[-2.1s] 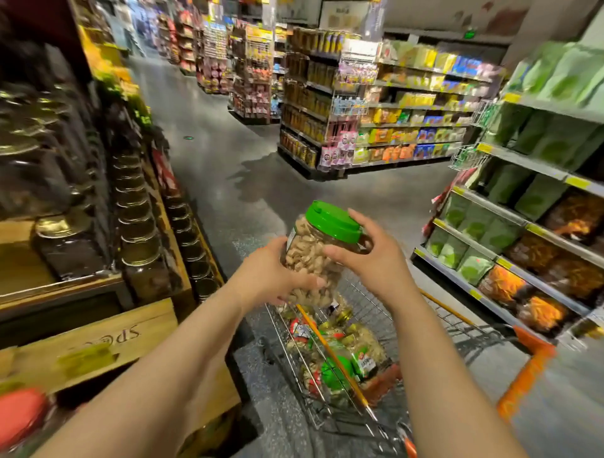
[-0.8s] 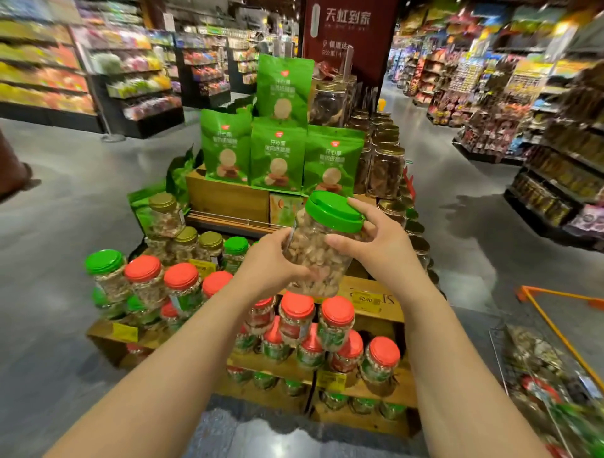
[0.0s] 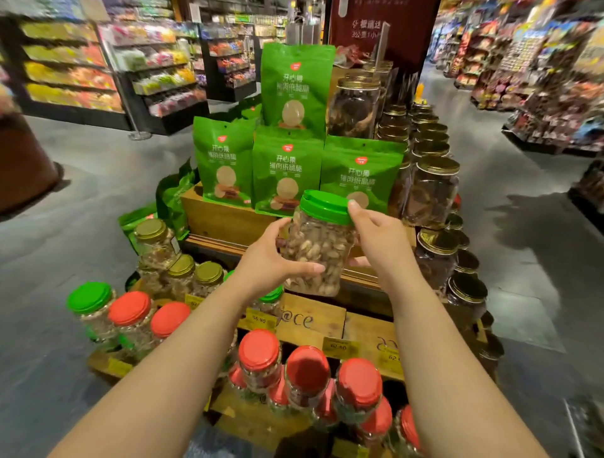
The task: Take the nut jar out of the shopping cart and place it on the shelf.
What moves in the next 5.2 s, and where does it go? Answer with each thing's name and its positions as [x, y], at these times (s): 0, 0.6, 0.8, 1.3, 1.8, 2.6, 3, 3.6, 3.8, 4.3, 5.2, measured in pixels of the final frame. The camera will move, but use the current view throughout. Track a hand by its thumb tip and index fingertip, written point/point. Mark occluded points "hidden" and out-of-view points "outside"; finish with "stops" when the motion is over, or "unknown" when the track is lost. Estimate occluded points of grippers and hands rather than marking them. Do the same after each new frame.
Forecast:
green-lidded pistachio jar: [319, 244] [319, 254] [320, 264] [308, 296] [306, 317] [302, 311] [299, 305] stops
left hand: [325, 268]/[291, 217] [324, 263]/[312, 229] [321, 270]/[314, 245] [309, 304]/[298, 283] [302, 320]/[291, 304] [291, 319]/[283, 300] [301, 292]/[297, 278] [384, 341]/[402, 313] [415, 403]/[444, 366] outside outside
right hand: [352, 198]/[338, 217] [329, 224]/[331, 225] [323, 240]/[324, 237] [303, 279]/[313, 275] [304, 303]/[313, 294] [300, 297]/[313, 292] [315, 294]/[327, 291] [387, 364]/[421, 351] [427, 436]/[478, 426] outside outside

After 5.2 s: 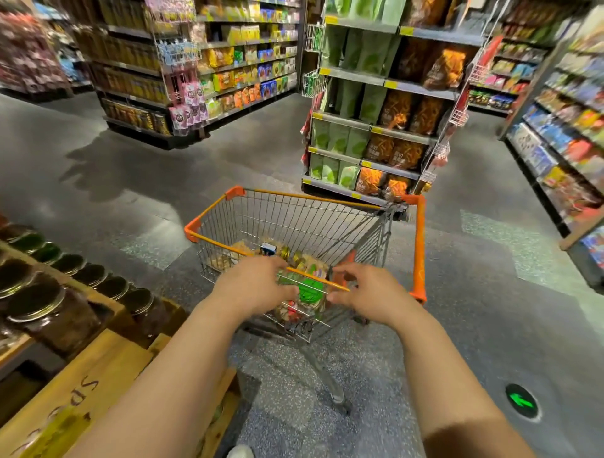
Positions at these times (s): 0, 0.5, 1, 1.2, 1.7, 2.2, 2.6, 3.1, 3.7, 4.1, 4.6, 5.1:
green-lidded pistachio jar: [311, 292] [311, 292] [311, 292] [311, 292] [314, 291] [315, 286] [310, 257] [292, 215] [224, 222] [179, 287] outside hidden
left hand: [300, 287]/[287, 260] [285, 237]/[275, 224] [312, 254]/[293, 243] [319, 268]/[298, 263] [322, 292]/[303, 280] [323, 288]/[303, 274] [319, 260]/[299, 250] [300, 216]/[275, 201] [234, 204]/[179, 185] [198, 260]/[57, 244] outside unknown
right hand: [326, 296]/[332, 268] [308, 239]/[315, 227] [320, 251]/[322, 250] [317, 260]/[319, 261] [320, 277]/[318, 279] [319, 276]/[316, 278] [316, 254]/[313, 252] [296, 212]/[292, 207] [235, 243]/[226, 190] [202, 296]/[165, 235] outside unknown

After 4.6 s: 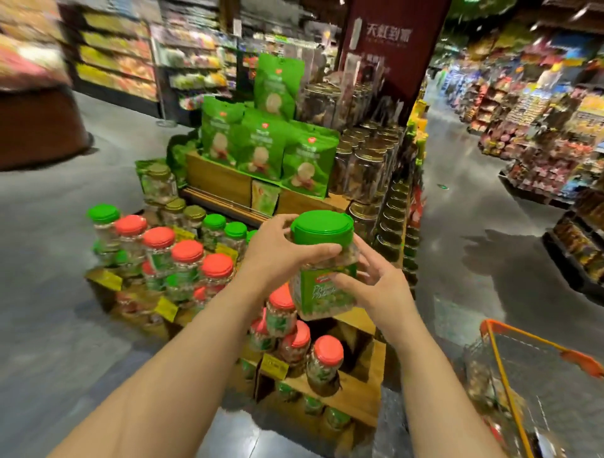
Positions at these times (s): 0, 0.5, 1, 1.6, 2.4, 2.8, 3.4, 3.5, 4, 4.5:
green-lidded pistachio jar: [323, 263] [212, 215] [148, 183] [207, 159] [243, 180] [241, 193] [238, 190] [237, 188] [232, 182] [225, 175]
left hand: [337, 250]/[304, 217] [228, 202]/[209, 178] [169, 177]/[166, 162] [220, 166]/[221, 149] [247, 196]/[246, 185] [242, 212]/[243, 202] [239, 211]/[241, 200] [237, 209]/[241, 194] [242, 190]/[265, 178] [277, 236]/[321, 220]
right hand: [331, 277]/[348, 231] [233, 211]/[249, 190] [188, 173]/[189, 178] [231, 157]/[236, 168] [255, 184]/[263, 189] [251, 202]/[258, 203] [249, 202]/[258, 206] [250, 201]/[260, 205] [253, 200]/[270, 200] [278, 264]/[320, 259]

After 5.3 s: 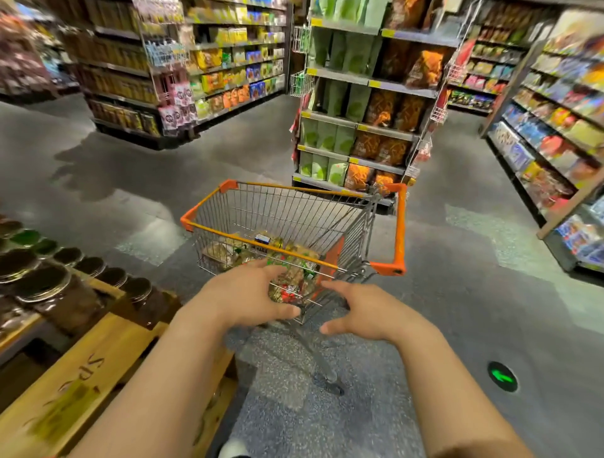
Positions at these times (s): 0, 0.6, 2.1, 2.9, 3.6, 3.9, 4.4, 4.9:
green-lidded pistachio jar: hidden hidden [287, 262] [288, 263] [280, 205] [257, 172] [226, 157] [242, 190]
left hand: [301, 310]/[288, 260] [282, 213]/[278, 190] [284, 256]/[270, 255] [291, 261]/[275, 262] [283, 196]/[262, 204] [259, 167]/[234, 161] [233, 147]/[197, 121] [249, 167]/[201, 175]
right hand: [319, 330]/[318, 275] [299, 232]/[304, 205] [294, 260]/[299, 263] [291, 257]/[296, 262] [285, 208]/[289, 204] [258, 161]/[269, 165] [240, 155]/[243, 152] [264, 217]/[255, 176]

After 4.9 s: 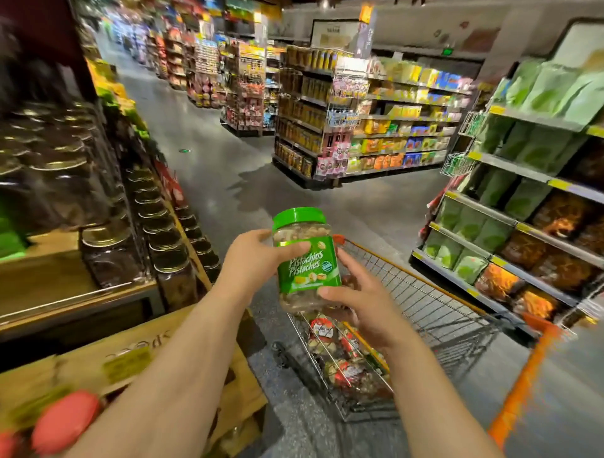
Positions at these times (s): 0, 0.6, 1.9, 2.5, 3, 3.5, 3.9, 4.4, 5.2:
green-lidded pistachio jar: [308, 261] [63, 385] hidden outside outside outside outside outside outside
left hand: [317, 243]/[284, 231] outside unknown
right hand: [314, 297]/[330, 250] [55, 440]/[79, 340] unknown

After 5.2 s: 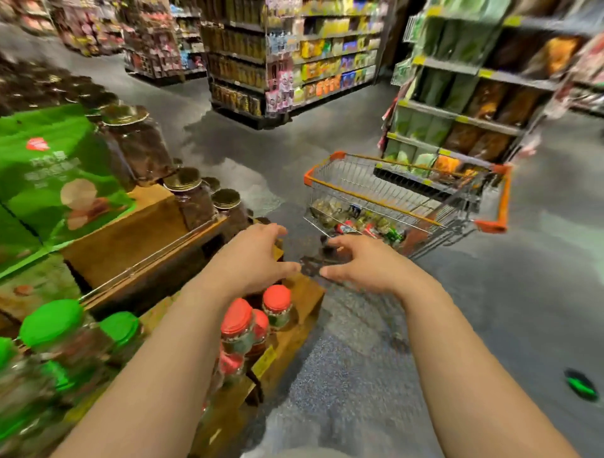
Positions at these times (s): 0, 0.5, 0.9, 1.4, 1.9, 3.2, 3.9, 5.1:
gold-lidded nut jar with blue label: hidden [360, 209] [360, 209] [360, 209] [360, 209] [362, 208] [375, 174] [408, 107]
left hand: [302, 264]/[288, 227] [438, 229]/[422, 202] [419, 167]/[408, 152] [400, 149]/[392, 140] [387, 162]/[378, 155] [362, 212]/[356, 197] [376, 178]/[363, 167] [416, 111]/[385, 104]
right hand: [318, 270]/[325, 238] [442, 256]/[448, 235] [422, 203]/[427, 191] [417, 167]/[422, 164] [401, 180]/[404, 180] [369, 204]/[368, 208] [385, 163]/[386, 162] [429, 100]/[431, 66]

